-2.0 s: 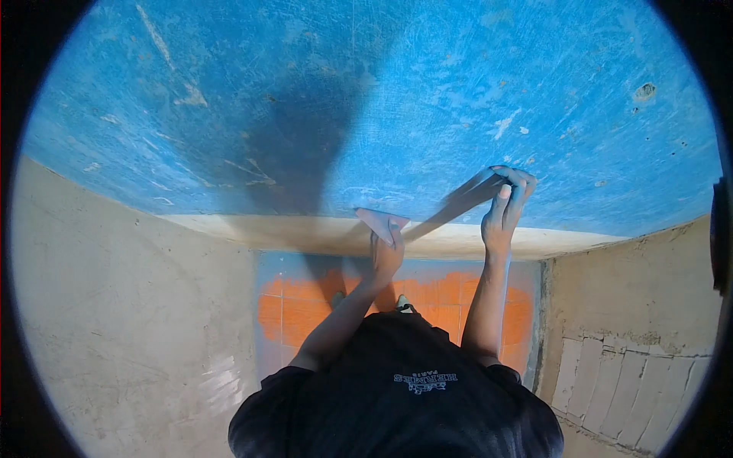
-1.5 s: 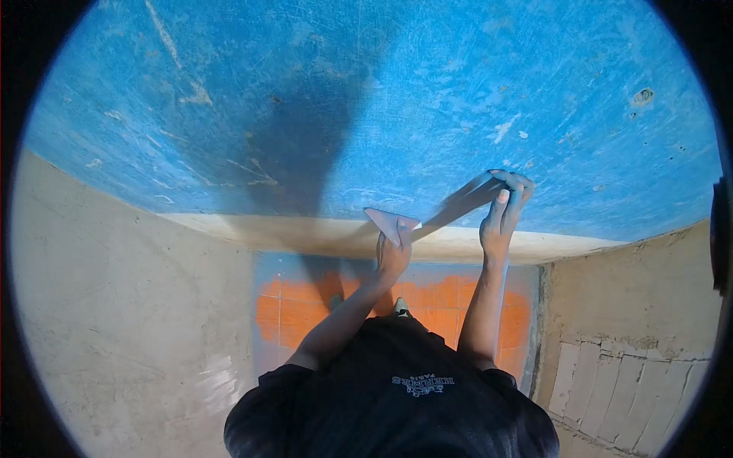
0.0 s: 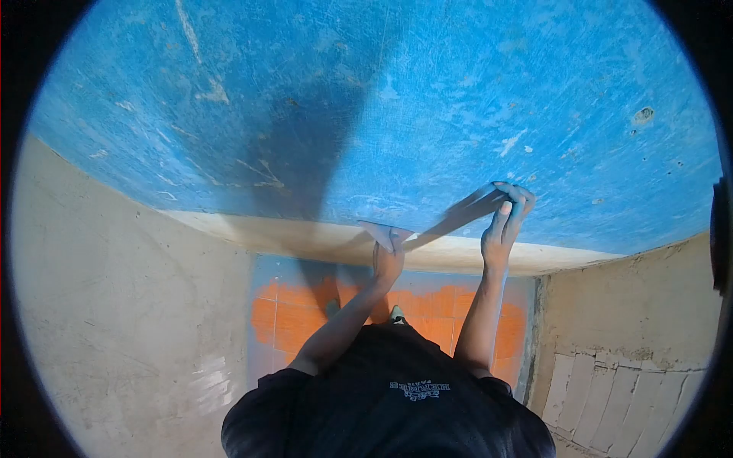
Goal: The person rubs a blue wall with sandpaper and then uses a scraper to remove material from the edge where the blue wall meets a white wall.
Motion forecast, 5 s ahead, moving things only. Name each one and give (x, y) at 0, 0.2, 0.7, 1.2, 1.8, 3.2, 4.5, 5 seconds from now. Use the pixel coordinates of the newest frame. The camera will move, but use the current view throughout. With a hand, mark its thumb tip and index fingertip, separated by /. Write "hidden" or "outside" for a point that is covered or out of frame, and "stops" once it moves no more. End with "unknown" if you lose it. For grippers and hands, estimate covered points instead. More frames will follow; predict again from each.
folded reddish sandpaper sheet: (385, 235) (366, 209) (310, 204) (272, 204) (257, 206) (292, 230) (280, 221) (278, 222)
left hand: (395, 234)/(394, 229) (381, 209)/(382, 206) (319, 201)/(323, 198) (279, 204)/(278, 194) (266, 209)/(270, 205) (303, 230)/(300, 230) (280, 219)/(290, 217) (280, 218)/(288, 215)
right hand: (511, 203)/(501, 186) (510, 202)/(500, 186) (507, 201)/(499, 185) (504, 201)/(496, 185) (500, 202)/(495, 186) (422, 184)/(494, 174) (426, 183)/(491, 170) (424, 182)/(483, 172)

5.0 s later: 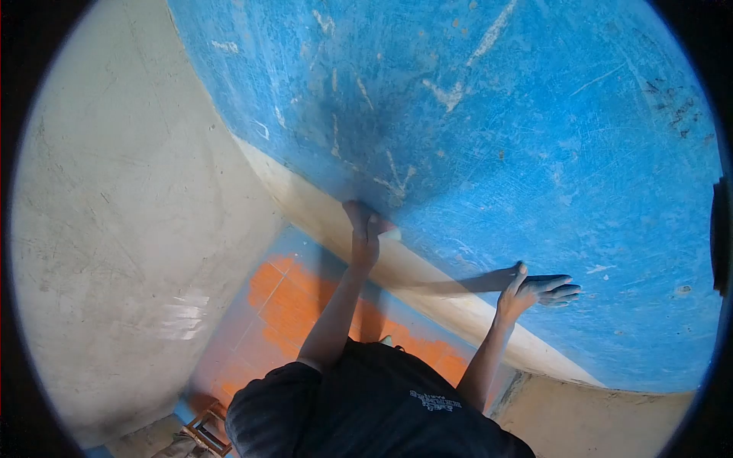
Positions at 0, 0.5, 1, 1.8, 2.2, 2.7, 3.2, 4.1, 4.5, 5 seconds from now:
folded reddish sandpaper sheet: (366, 220) (369, 215) (375, 214) (362, 228) (364, 236) (364, 234) (364, 231) (366, 222) (369, 210) (364, 219)
left hand: (372, 218)/(377, 218) (375, 217)/(368, 204) (379, 216)/(380, 206) (373, 230)/(373, 225) (370, 235)/(366, 224) (373, 233)/(363, 220) (371, 228)/(362, 216) (373, 217)/(364, 199) (372, 213)/(352, 194) (372, 220)/(366, 210)

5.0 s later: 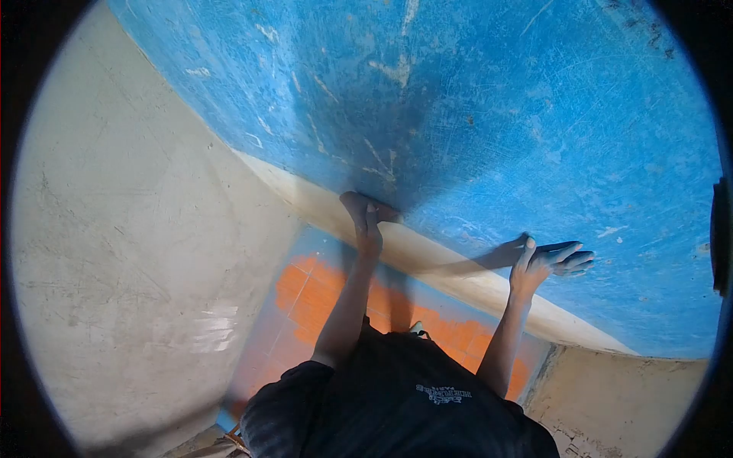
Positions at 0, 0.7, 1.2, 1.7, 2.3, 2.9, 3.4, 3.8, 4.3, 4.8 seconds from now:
folded reddish sandpaper sheet: (365, 210) (365, 217) (364, 217) (359, 211) (364, 193) (369, 188) (377, 194) (382, 200) (382, 209) (362, 205)
left hand: (372, 209)/(367, 200) (369, 213)/(361, 203) (368, 211)/(351, 201) (365, 208)/(360, 199) (366, 196)/(345, 180) (369, 200)/(351, 184) (383, 203)/(363, 183) (387, 198)/(371, 171) (389, 208)/(370, 188) (363, 202)/(344, 189)

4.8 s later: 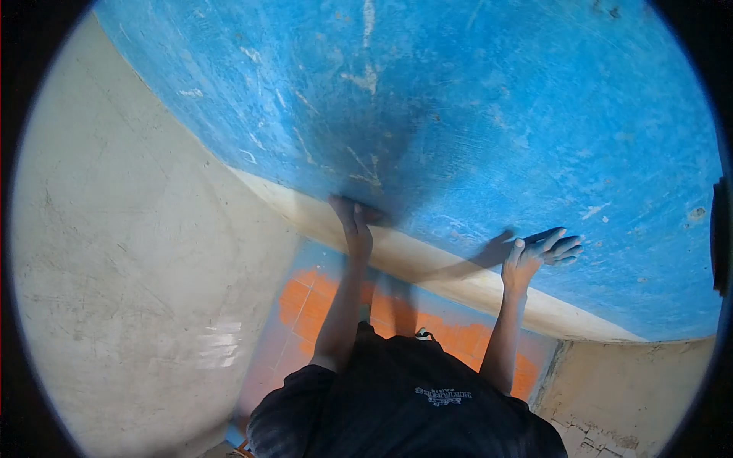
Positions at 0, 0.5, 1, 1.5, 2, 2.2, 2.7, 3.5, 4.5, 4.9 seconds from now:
folded reddish sandpaper sheet: (353, 212) (318, 197) (318, 203) (332, 206) (334, 209) (332, 209) (329, 210) (329, 215) (341, 212) (335, 200)
left hand: (354, 209)/(335, 198) (321, 194)/(301, 186) (322, 202)/(328, 201) (339, 206)/(345, 211) (340, 208)/(346, 215) (338, 206)/(345, 215) (332, 206)/(340, 209) (334, 211)/(341, 216) (348, 214)/(355, 219) (342, 204)/(339, 196)
right hand: (518, 240)/(568, 229) (523, 235)/(559, 229) (472, 209)/(482, 211) (474, 209)/(477, 220) (486, 214)/(491, 218) (479, 210)/(488, 213) (486, 215)/(500, 217) (453, 193)/(480, 195) (451, 199)/(466, 200) (447, 198)/(468, 196)

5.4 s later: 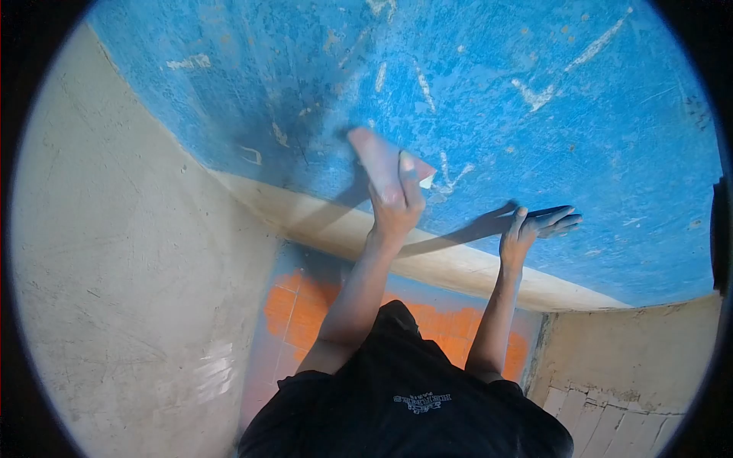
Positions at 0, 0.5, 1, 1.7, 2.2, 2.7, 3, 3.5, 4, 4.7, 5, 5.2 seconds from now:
folded reddish sandpaper sheet: (387, 163) (398, 173) (422, 180) (365, 212) (307, 167) (319, 177) (300, 156) (280, 172) (254, 165) (312, 161) (251, 133) (309, 187)
left hand: (401, 175)/(378, 150) (417, 184)/(392, 163) (440, 181)/(414, 165) (372, 207)/(343, 197) (310, 166)/(282, 153) (321, 172)/(304, 158) (290, 143)/(271, 134) (260, 163)/(269, 160) (241, 164)/(254, 155) (298, 156)/(279, 139) (262, 129)/(235, 124) (313, 179)/(303, 164)
right hand: (524, 203)/(537, 200) (525, 208)/(573, 209) (527, 212)/(572, 210) (517, 216)/(565, 209) (472, 184)/(547, 189) unknown

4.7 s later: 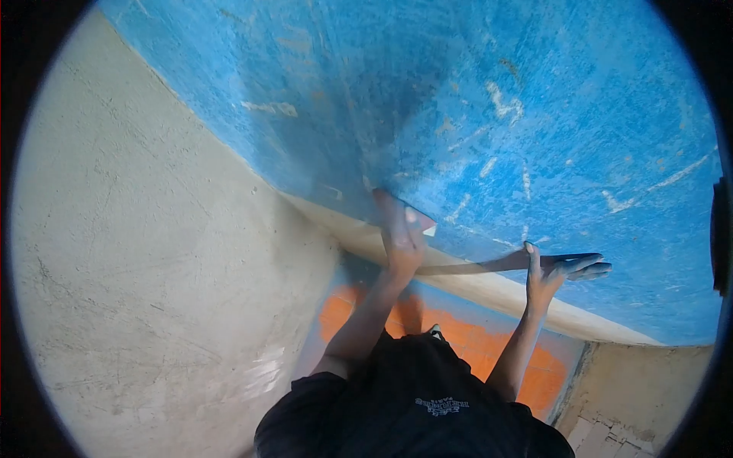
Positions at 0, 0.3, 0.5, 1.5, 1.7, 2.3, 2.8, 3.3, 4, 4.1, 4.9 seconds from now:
folded reddish sandpaper sheet: (401, 215) (341, 185) (393, 233) (392, 227) (392, 224) (379, 194) (378, 201) (392, 219) (381, 207) (399, 230) (350, 190)
left hand: (388, 210)/(367, 189) (354, 184)/(323, 172) (398, 226)/(386, 209) (404, 220)/(394, 201) (408, 218)/(396, 205) (405, 188)/(395, 187) (396, 198)/(369, 180) (403, 216)/(379, 194) (391, 205)/(355, 192) (412, 226)/(382, 206) (362, 186)/(331, 174)

